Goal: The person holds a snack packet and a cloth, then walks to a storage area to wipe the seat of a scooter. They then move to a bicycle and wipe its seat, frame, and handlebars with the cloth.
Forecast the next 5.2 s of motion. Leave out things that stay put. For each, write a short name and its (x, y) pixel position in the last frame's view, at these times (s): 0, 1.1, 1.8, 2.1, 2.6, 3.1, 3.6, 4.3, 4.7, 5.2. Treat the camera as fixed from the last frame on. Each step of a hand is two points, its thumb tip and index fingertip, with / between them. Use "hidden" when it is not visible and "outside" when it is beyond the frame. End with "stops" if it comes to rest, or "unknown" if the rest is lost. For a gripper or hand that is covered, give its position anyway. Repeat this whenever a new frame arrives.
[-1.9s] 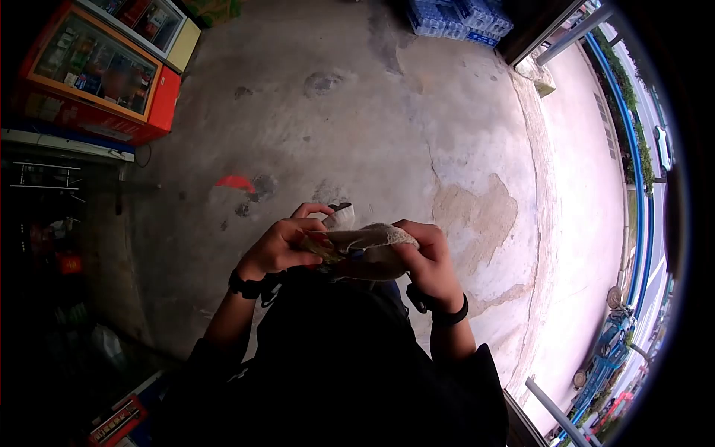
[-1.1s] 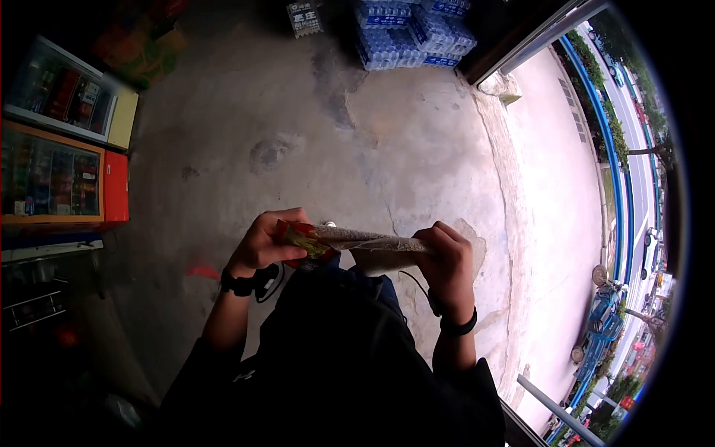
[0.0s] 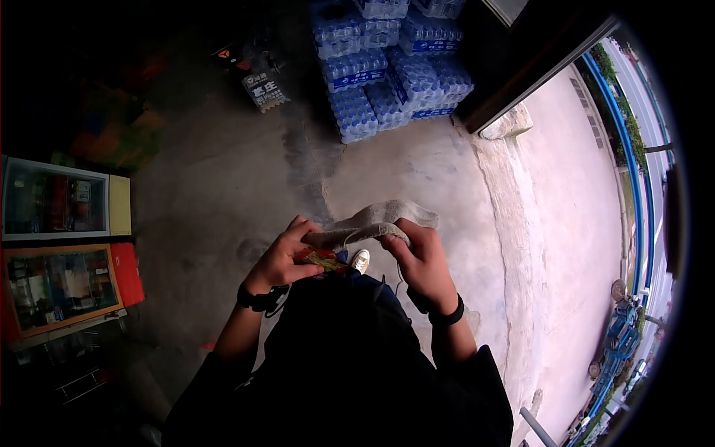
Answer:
red and yellow snack packet: (321, 260) (408, 35) (423, 22) stops
off-white cleaning cloth: (371, 225) (437, 33) (463, 8) (453, 17) (443, 1) outside outside outside stops
left hand: (319, 274)/(326, 260) (406, 42)/(415, 32) (422, 19)/(422, 26) (420, 22)/(417, 27) (430, 26)/(433, 24) outside outside outside unknown
right hand: (383, 238)/(387, 240) (453, 19)/(449, 29) (467, 9)/(469, 16) (464, 19)/(466, 24) (444, 2)/(449, 7) outside outside outside unknown

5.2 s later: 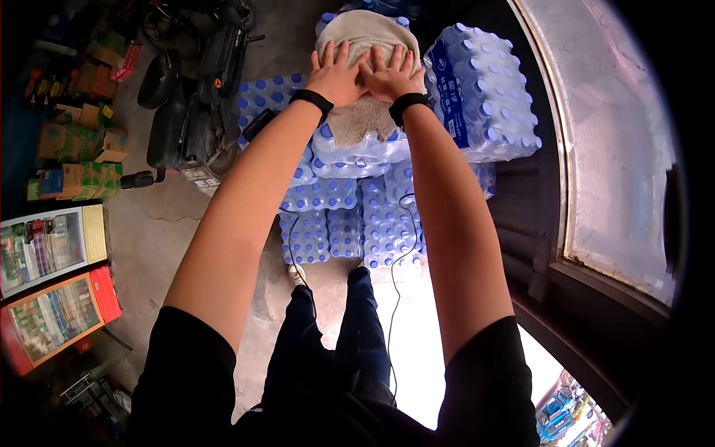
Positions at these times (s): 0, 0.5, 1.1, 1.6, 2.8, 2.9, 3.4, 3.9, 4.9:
off-white cleaning cloth: (365, 69) (345, 156) (199, 317) (155, 282) (141, 179) (149, 177) (145, 177) (141, 177) (139, 173)
left hand: (371, 84)/(367, 53) (324, 208)/(331, 196) (198, 334)/(200, 326) (153, 289)/(151, 279) (136, 179)/(139, 174) (137, 178)/(141, 176) (139, 187)/(148, 185) (135, 183)/(145, 184) (127, 185)/(134, 177)
right hand: (360, 65)/(376, 46) (336, 191)/(346, 170) (212, 336)/(210, 322) (161, 273)/(164, 270) (142, 177)/(147, 177) (151, 184)/(157, 185) (141, 182)/(146, 182) (136, 177)/(144, 175) (129, 175)/(137, 167)

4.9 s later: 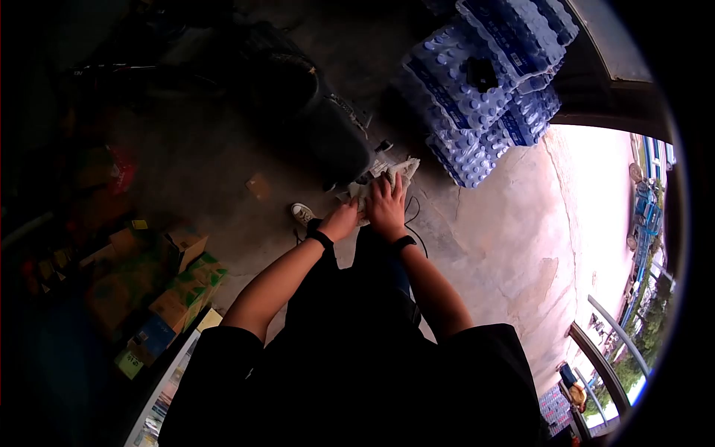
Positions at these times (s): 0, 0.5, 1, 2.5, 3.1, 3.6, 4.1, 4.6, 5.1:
off-white cleaning cloth: (380, 183) (351, 212) (344, 211) (328, 119) (338, 121) (345, 138) (330, 153) (311, 145) (318, 147)
left hand: (363, 212)/(357, 201) (322, 238)/(321, 237) (304, 234)/(298, 234) (310, 148)/(313, 125) (320, 150)/(324, 124) (329, 156)/(336, 138) (311, 158)/(325, 152) (292, 142)/(307, 132) (307, 153)/(324, 147)
right hand: (369, 196)/(374, 179) (327, 229)/(342, 207) (315, 221)/(326, 210) (326, 102)/(334, 95) (336, 105)/(340, 106) (352, 138)/(368, 134) (332, 161)/(351, 166) (314, 152)/(327, 171) (329, 168)/(326, 162)

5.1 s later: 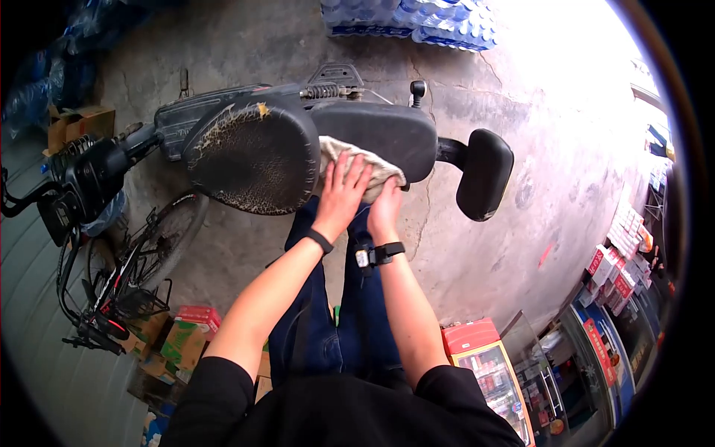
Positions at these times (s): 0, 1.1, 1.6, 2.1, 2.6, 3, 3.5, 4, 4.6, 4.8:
off-white cleaning cloth: (360, 168) (243, 147) (224, 144) (251, 158) (266, 183) (270, 152) (275, 178) (276, 187) (197, 154) (195, 162)
left hand: (357, 188)/(367, 165) (241, 162)/(213, 134) (232, 184)/(194, 165) (292, 189)/(294, 156) (288, 218)/(299, 197) (316, 178)/(299, 145) (302, 210)/(312, 188) (292, 209)/(303, 183) (187, 185)/(174, 175) (187, 214)/(180, 208)
right hand: (393, 177)/(380, 171) (223, 123)/(238, 99) (192, 147)/(204, 115) (304, 138)/(321, 126) (312, 187)/(317, 170) (292, 113)/(290, 93) (323, 184)/(309, 177) (322, 148)/(324, 134) (168, 159)/(183, 150) (187, 193)/(195, 182)

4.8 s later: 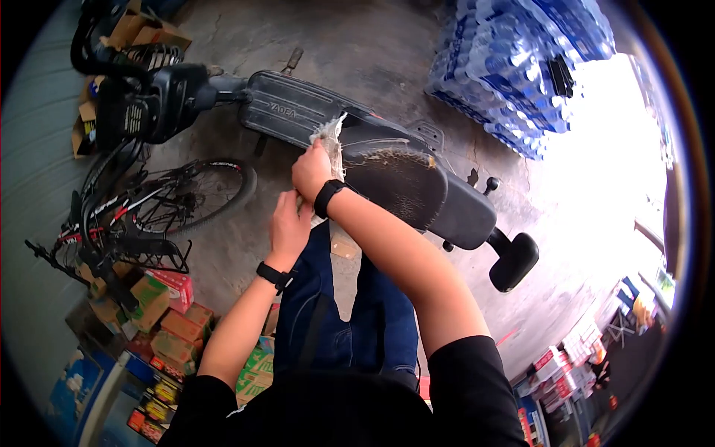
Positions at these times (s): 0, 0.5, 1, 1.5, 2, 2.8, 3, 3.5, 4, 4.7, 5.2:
off-white cleaning cloth: (328, 156) (330, 163) (367, 207) (420, 230) (430, 216) (442, 203) (442, 201) (437, 213) stops
left hand: (306, 201)/(300, 192) (344, 218)/(341, 203) (360, 238)/(364, 222) (393, 253)/(399, 248) (429, 234)/(425, 240) (446, 206)/(433, 212) (435, 210)/(420, 209) stops
right hand: (297, 177)/(306, 171) (324, 214)/(318, 191) (357, 249)/(347, 223) (408, 252)/(430, 233) (447, 217)/(443, 198) (458, 196)/(458, 175) (458, 213)/(457, 195) (559, 332)/(554, 340) (565, 344)/(570, 324) (552, 338)/(568, 315) (540, 314)/(549, 311)

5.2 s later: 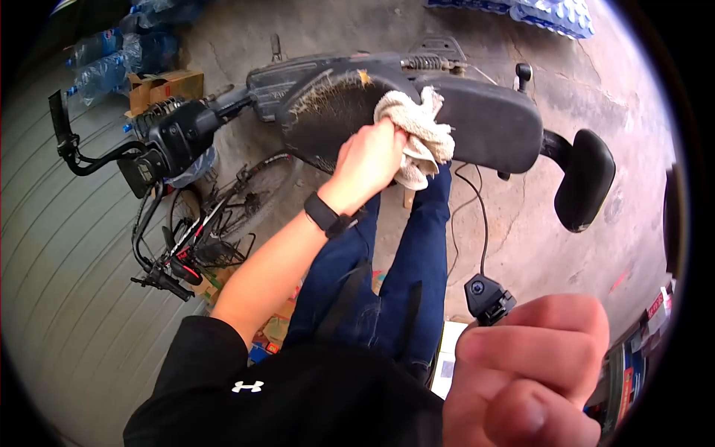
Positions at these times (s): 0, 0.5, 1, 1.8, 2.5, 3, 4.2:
off-white cleaning cloth: (417, 134) (410, 124) (360, 100) (396, 133) (303, 124) (292, 110) (454, 137)
left hand: (401, 134)/(393, 135) (404, 131)/(391, 139) (342, 138)/(319, 142) (395, 173)/(391, 164) (278, 181)/(270, 180) (283, 144)/(287, 139) (451, 188)/(455, 171)
right hand: (451, 359)/(488, 359) (423, 128)/(430, 110) (390, 71)/(394, 50) (411, 117)/(425, 91) (272, 145)/(291, 108) (275, 114)/(286, 104) (452, 175)/(449, 141)

